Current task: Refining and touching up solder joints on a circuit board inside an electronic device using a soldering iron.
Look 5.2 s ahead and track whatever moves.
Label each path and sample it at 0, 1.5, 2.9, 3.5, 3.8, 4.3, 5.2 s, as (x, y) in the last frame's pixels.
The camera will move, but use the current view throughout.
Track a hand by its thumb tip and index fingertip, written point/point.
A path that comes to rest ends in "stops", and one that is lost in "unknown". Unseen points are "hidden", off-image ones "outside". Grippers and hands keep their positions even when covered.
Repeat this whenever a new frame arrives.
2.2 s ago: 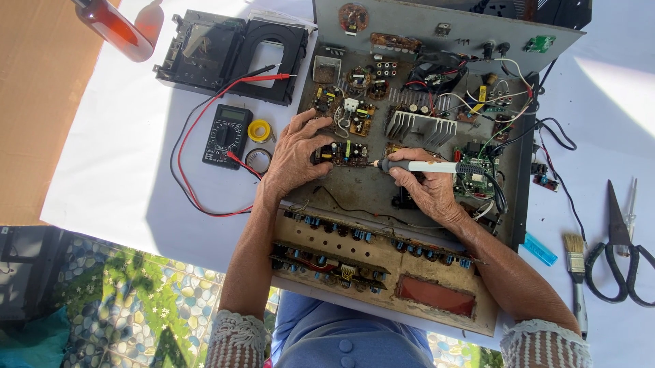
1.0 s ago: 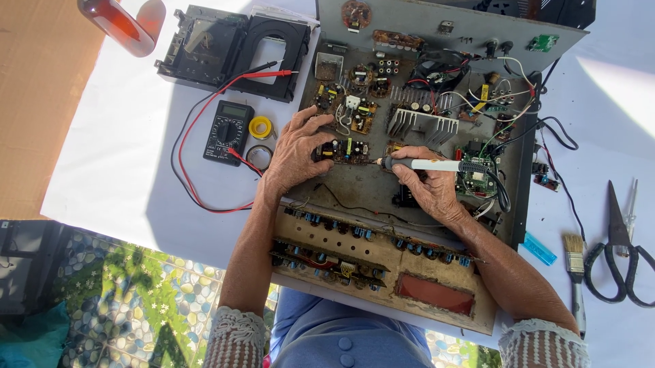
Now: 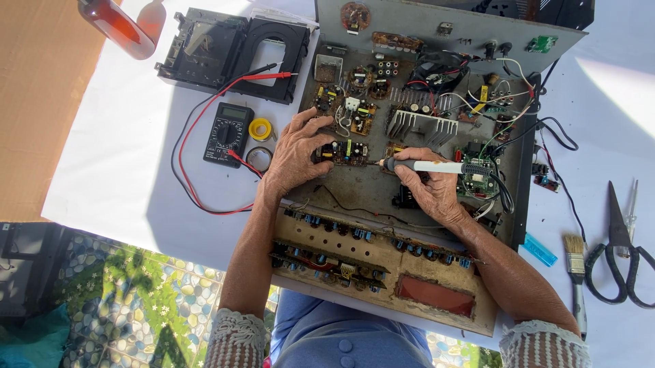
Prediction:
right hand: (392, 163)/(398, 159) (401, 161)/(402, 153) (401, 162)/(401, 154) (392, 166)/(400, 154) (396, 167)/(399, 153) (387, 168)/(394, 150) (397, 152)/(397, 145)

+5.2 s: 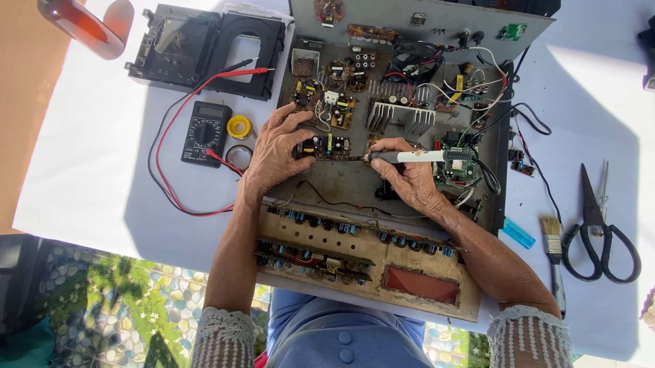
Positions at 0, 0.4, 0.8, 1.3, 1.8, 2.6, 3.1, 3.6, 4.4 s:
right hand: (374, 144)/(375, 138) (372, 156)/(373, 142) (374, 154)/(374, 141) (370, 157)/(372, 144) stops

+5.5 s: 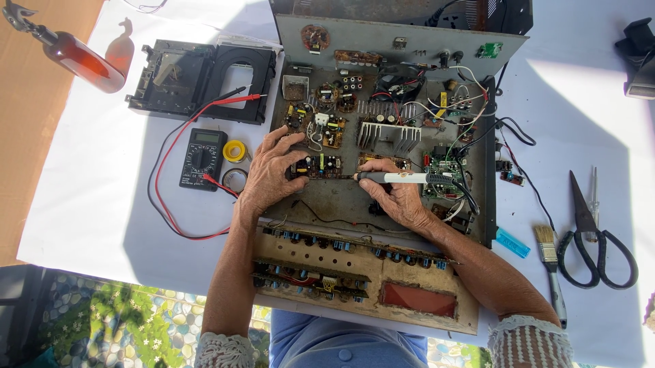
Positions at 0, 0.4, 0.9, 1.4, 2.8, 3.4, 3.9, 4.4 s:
right hand: (359, 177)/(361, 162) (361, 175)/(361, 161) (360, 179)/(360, 165) (357, 178)/(360, 165) (359, 181)/(360, 166) (354, 180)/(355, 164) (372, 183)/(367, 167) (363, 183)/(363, 164)

